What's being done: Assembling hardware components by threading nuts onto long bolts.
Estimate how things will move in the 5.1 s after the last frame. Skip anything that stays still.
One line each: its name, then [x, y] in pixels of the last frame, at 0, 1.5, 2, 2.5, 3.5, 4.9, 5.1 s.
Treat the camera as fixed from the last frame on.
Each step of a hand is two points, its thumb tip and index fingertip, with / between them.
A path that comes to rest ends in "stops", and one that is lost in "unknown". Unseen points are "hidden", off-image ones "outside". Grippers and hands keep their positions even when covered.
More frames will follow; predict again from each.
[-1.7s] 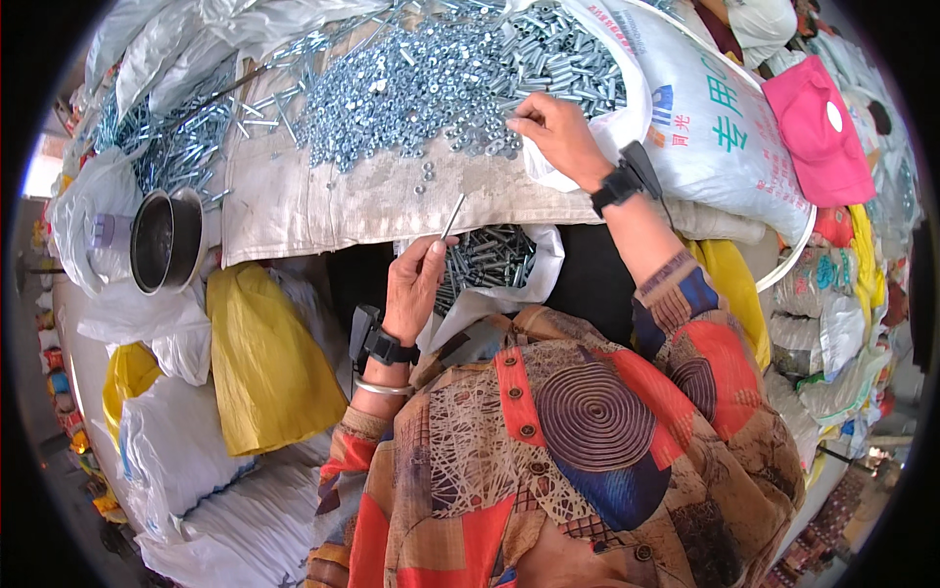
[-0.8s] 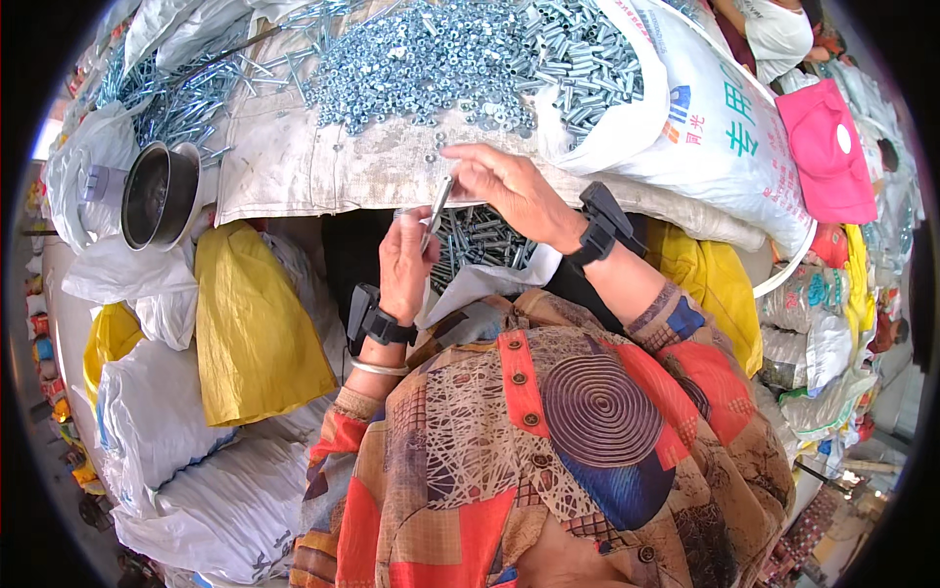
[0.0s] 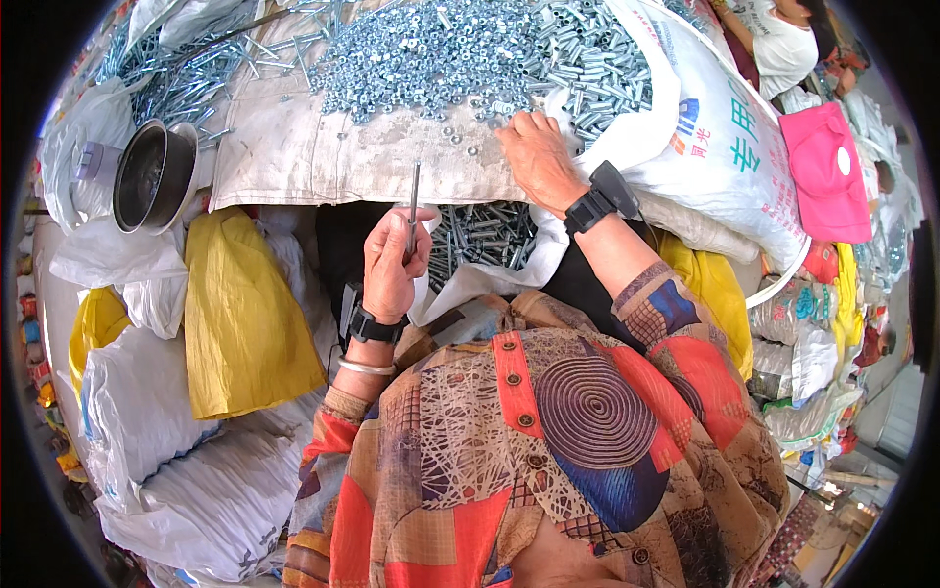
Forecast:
long silver bolt: [414, 206] [453, 207] [452, 203] [453, 205] [465, 208] [451, 208] [452, 227]
metal sleeve: [411, 238] hidden hidden hidden hidden hidden [432, 250]
flat metal washer: hidden [472, 177] [488, 155] [511, 146] hidden hidden hidden
small silver nut: hidden hidden hidden hidden [488, 178] [467, 180] [478, 206]
left hand: [394, 215]/[429, 216] [447, 232]/[444, 237] [445, 226]/[438, 230] [445, 228]/[441, 234] [461, 230]/[454, 238] [444, 231]/[446, 228] [454, 237]/[445, 226]
right hand: [511, 150]/[500, 135] [476, 183]/[472, 171] [488, 160]/[483, 148] [514, 148]/[508, 140] [489, 186]/[487, 167] [476, 174]/[465, 167] [476, 196]/[467, 190]

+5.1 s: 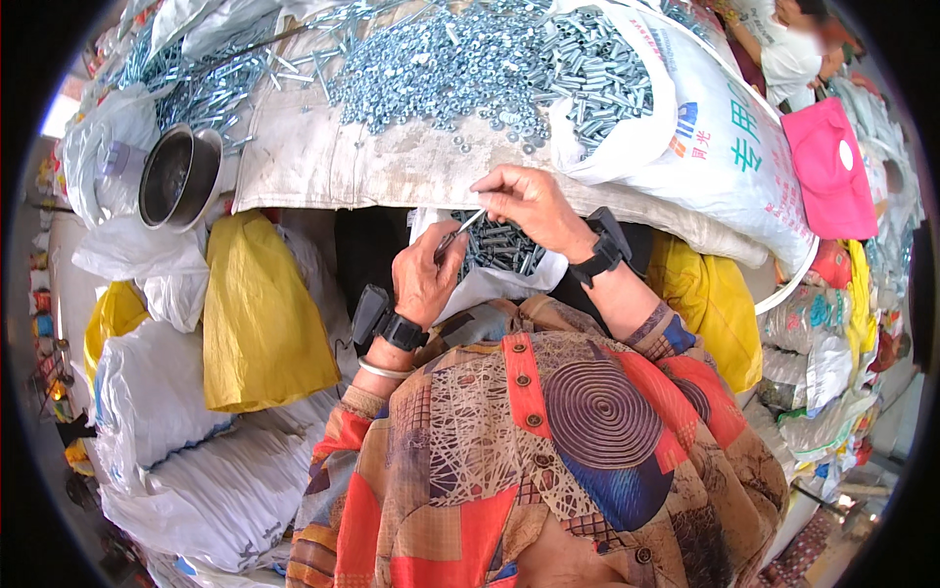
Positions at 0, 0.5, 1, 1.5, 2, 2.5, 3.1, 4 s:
long silver bolt: [461, 229] [476, 214] [488, 215] [455, 156] [457, 150] [460, 144] [464, 148] hidden
metal sleeve: [442, 251] [449, 241] [461, 235] hidden hidden hidden hidden hidden
small silver nut: [485, 209] [501, 192] hidden hidden hidden hidden hidden hidden
left hand: [463, 239]/[455, 228] [466, 234]/[460, 225] [473, 238]/[466, 202] [470, 154]/[475, 136] [472, 141]/[464, 142] [469, 138]/[460, 136] [475, 141]/[463, 140] [476, 261]/[455, 254]
right hand: [483, 199]/[475, 194] [508, 188]/[499, 189] [482, 219]/[470, 215] [454, 172]/[464, 164] [442, 161]/[453, 146] [493, 141]/[479, 120] [522, 126]/[508, 106] [487, 247]/[491, 229]

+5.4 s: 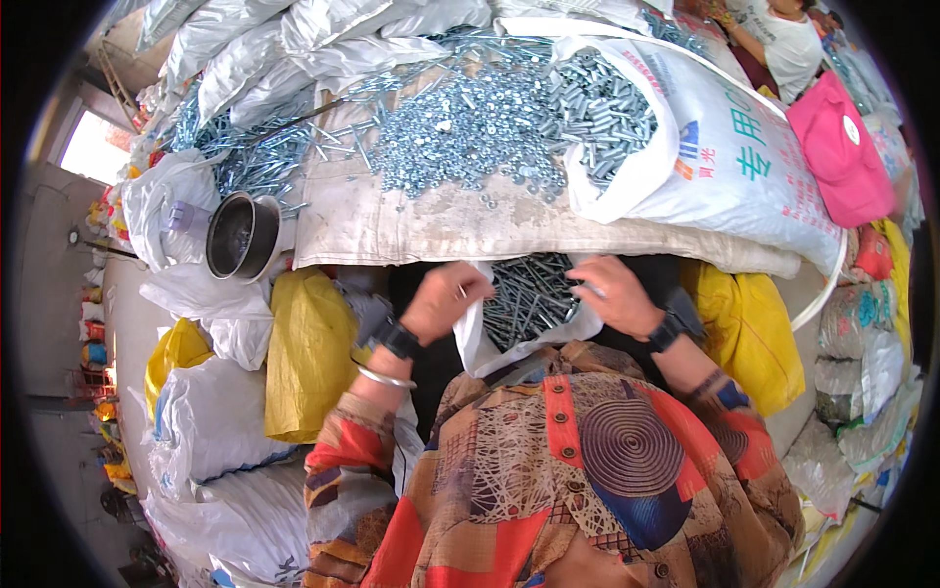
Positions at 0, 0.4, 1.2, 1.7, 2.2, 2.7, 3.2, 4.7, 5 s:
left hand: [486, 290]/[483, 284] [418, 141]/[405, 130] [442, 147]/[428, 131] [521, 76]/[513, 74] [536, 98]/[525, 87] [530, 120]/[514, 105] [482, 95]/[466, 83] [460, 86]/[448, 86] [407, 111]/[400, 108]
right hand: [578, 290]/[574, 273] [680, 251]/[684, 246] [608, 236]/[608, 227] [602, 247]/[600, 237] [604, 252]/[600, 238] [601, 249]/[599, 237] [599, 245]/[599, 239] [604, 247]/[602, 236] [601, 250]/[595, 239]

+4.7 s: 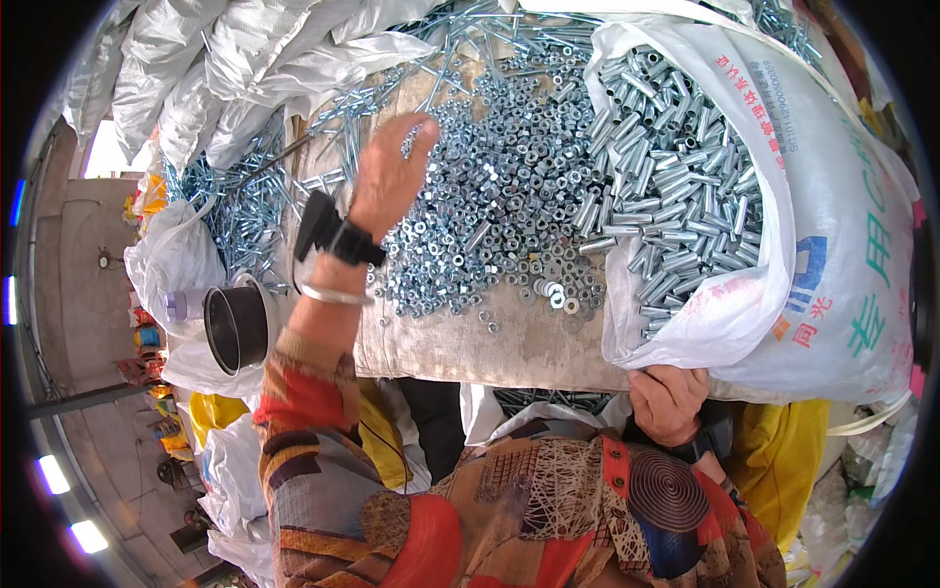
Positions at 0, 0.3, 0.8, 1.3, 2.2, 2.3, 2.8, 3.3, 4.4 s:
left hand: [438, 129]/[428, 118] [390, 140]/[382, 134] [459, 171]/[451, 162] [419, 161]/[394, 137] [367, 452]/[363, 434] [374, 460]/[371, 445] [391, 414]/[374, 394] [411, 381]/[384, 351] [353, 390]/[311, 366]
right hand: [638, 379]/[636, 375] [633, 381]/[626, 375] [629, 375]/[629, 371] [629, 361]/[629, 361] [614, 352]/[624, 338] [616, 354]/[625, 340] [626, 353]/[630, 338] [664, 372]/[668, 346] [677, 365]/[681, 337]

